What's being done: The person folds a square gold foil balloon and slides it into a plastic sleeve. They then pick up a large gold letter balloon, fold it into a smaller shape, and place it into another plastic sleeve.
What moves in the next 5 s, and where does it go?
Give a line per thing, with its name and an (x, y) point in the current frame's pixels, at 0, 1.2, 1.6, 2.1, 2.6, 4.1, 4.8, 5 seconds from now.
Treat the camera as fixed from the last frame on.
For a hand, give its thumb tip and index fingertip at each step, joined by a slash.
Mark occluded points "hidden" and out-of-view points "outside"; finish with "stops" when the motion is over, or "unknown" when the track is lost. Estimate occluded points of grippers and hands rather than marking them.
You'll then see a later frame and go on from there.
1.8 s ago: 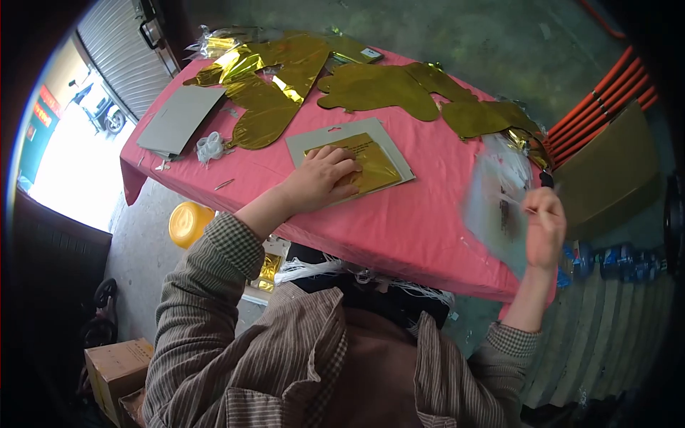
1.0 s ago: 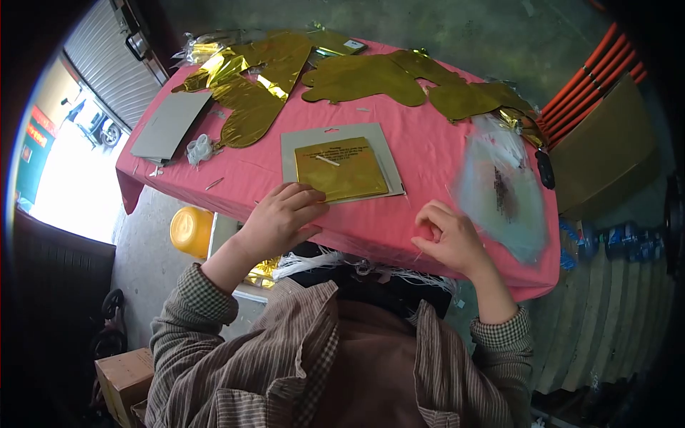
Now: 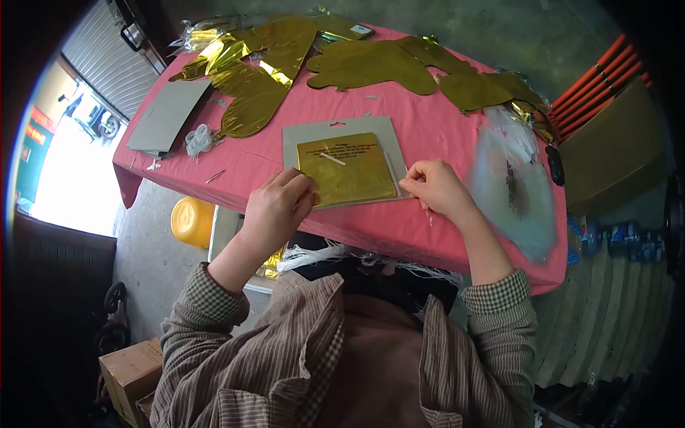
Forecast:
packaged square gold balloon with grey card: (342, 165) (344, 164) (340, 162) (339, 167) (344, 147) (229, 161) (248, 236) (263, 226)
left hand: (312, 198)/(310, 191) (323, 162)/(329, 153) (295, 129)/(293, 126) (309, 125)/(305, 119) (308, 100)/(305, 89) (197, 216)/(208, 193) (239, 241)/(239, 242) (255, 232)/(258, 235)
right hand: (403, 182)/(409, 188) (380, 188)/(381, 174) (378, 193)/(376, 178) (379, 193)/(382, 177) (401, 165)/(392, 162) (318, 192)/(307, 187) (352, 179)/(342, 177) (349, 180)/(341, 177)

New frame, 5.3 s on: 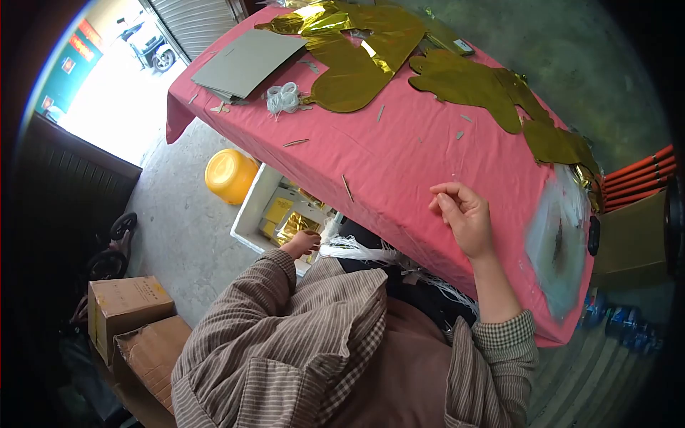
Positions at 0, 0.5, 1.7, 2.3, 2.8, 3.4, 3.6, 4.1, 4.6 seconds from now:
large gold letter A balloon: (359, 49) (359, 49) (365, 39) (362, 26) outside (367, 17) (366, 23) (438, 74) (449, 142)
left hand: (317, 234)/(319, 235) (230, 146)/(234, 141) (348, 78)/(339, 82) outside unknown
right hand: (440, 195)/(432, 190) (441, 191)/(437, 182) (393, 117)/(396, 97) (360, 110)/(365, 98) (362, 106)/(368, 99) (398, 41)/(395, 42) (393, 36)/(392, 41) (512, 155)/(502, 142) (487, 243)/(485, 244)

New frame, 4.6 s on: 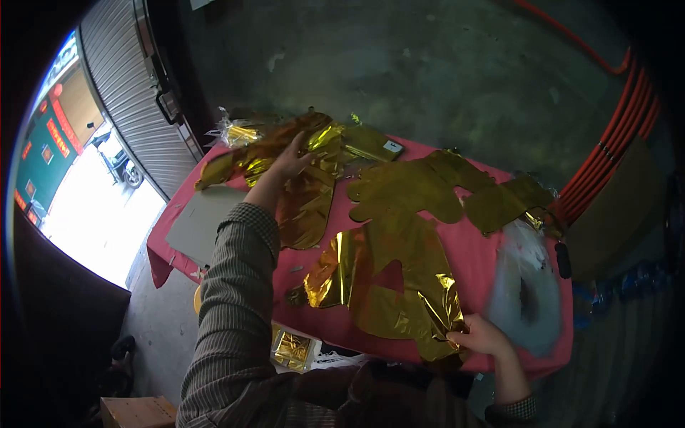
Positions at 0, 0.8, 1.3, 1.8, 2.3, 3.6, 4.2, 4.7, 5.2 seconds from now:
large gold letter A balloon: (394, 267) (392, 277) (414, 276) (418, 275) (418, 275) (418, 267) (418, 286) (367, 319) (367, 319)
long lobed gold foil balloon: (407, 190) (407, 190) (424, 193) (436, 190) (439, 189) (556, 107) (459, 255) (397, 315) (393, 309)
left hand: (315, 155)/(301, 130) (343, 198)/(338, 171) (379, 212)/(382, 199) (379, 196)/(374, 192) (408, 172)/(414, 162) (404, 225)/(407, 201) (370, 281)/(379, 256) (363, 295)/(367, 265) (372, 244)/(375, 227)
right hand: (449, 336)/(448, 336) (416, 304)/(424, 272) (433, 307)/(446, 278) (433, 308)/(448, 283) (437, 246)/(446, 222) (594, 100)/(595, 101) (473, 221)/(470, 211) (420, 348)/(404, 328) (400, 311)/(398, 278)

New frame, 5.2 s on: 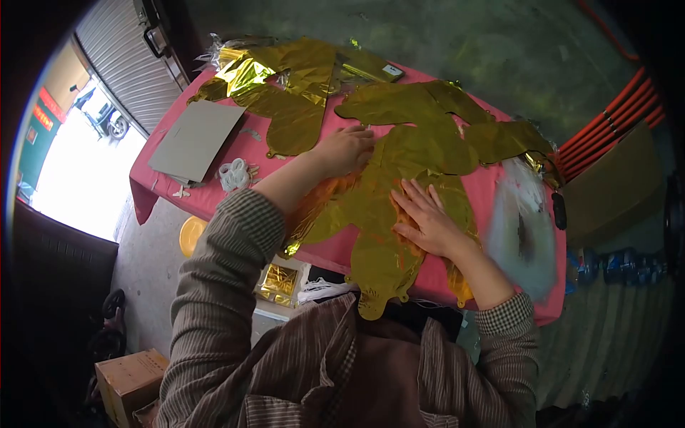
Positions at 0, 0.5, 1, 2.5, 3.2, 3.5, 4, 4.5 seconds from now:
large gold letter A balloon: (359, 201) (342, 211) (437, 216) (405, 204) stops
long lobed gold foil balloon: (396, 209) (392, 214) (408, 215) (406, 216) (412, 206) (395, 193) (390, 206) (389, 204)
left hand: (368, 157)/(372, 141) (309, 190)/(301, 181) (385, 207)/(394, 179) (374, 163)/(369, 144) (400, 151)/(385, 140) (388, 128)/(375, 120) (353, 186)/(360, 163) (353, 186)/(359, 161)
right hand: (397, 227)/(395, 192) (398, 225)/(394, 191) (484, 213)/(486, 195) (406, 239)/(418, 203) (407, 238)/(417, 202) (397, 223)/(406, 186) (377, 235)/(383, 197) (379, 228)/(385, 187)

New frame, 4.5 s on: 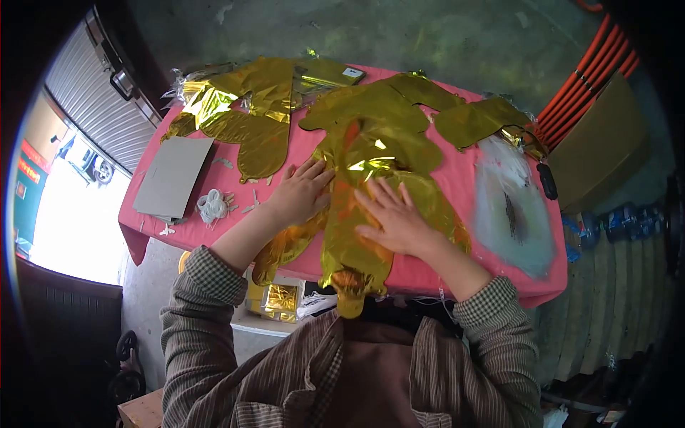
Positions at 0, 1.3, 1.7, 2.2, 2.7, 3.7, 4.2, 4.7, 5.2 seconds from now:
large gold letter A balloon: (353, 209) (353, 209) (353, 209) (338, 208) (347, 209) (362, 203) (368, 200) (363, 209) (368, 211)
long lobed gold foil balloon: (364, 209) (392, 185) (386, 195) (370, 199) (378, 201) (371, 200) (367, 199) (365, 205) (367, 207)
left hand: (326, 197)/(329, 170) (336, 189)/(337, 165) (327, 211)/(335, 182) (328, 215)/(335, 185) (327, 210)/(331, 180) unknown
right hand: (358, 234)/(358, 192) (395, 137)/(397, 129) (366, 199)/(364, 170) (341, 208)/(347, 175) (348, 205)/(356, 172) unknown

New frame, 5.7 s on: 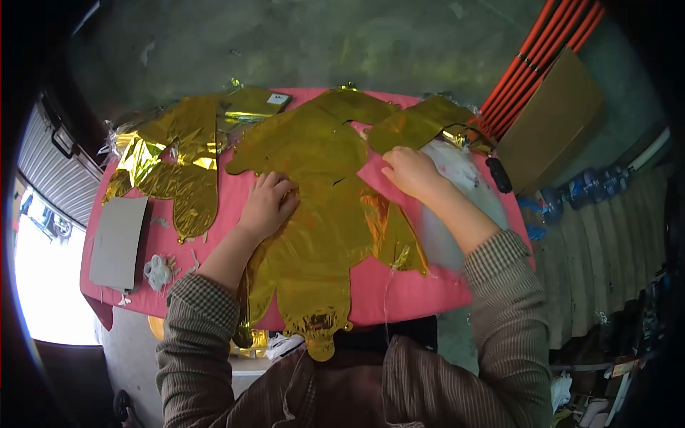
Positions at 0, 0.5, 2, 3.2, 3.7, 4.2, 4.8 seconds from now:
small gold foil balloon: (415, 125) (414, 123) (410, 126) (410, 127) (414, 126) (423, 111) (568, 46)
right hand: (382, 173)/(387, 167) (388, 151)/(395, 153) (385, 144)/(396, 144) (386, 124)/(387, 133) (400, 156)/(399, 146) (437, 98)/(440, 104) unknown

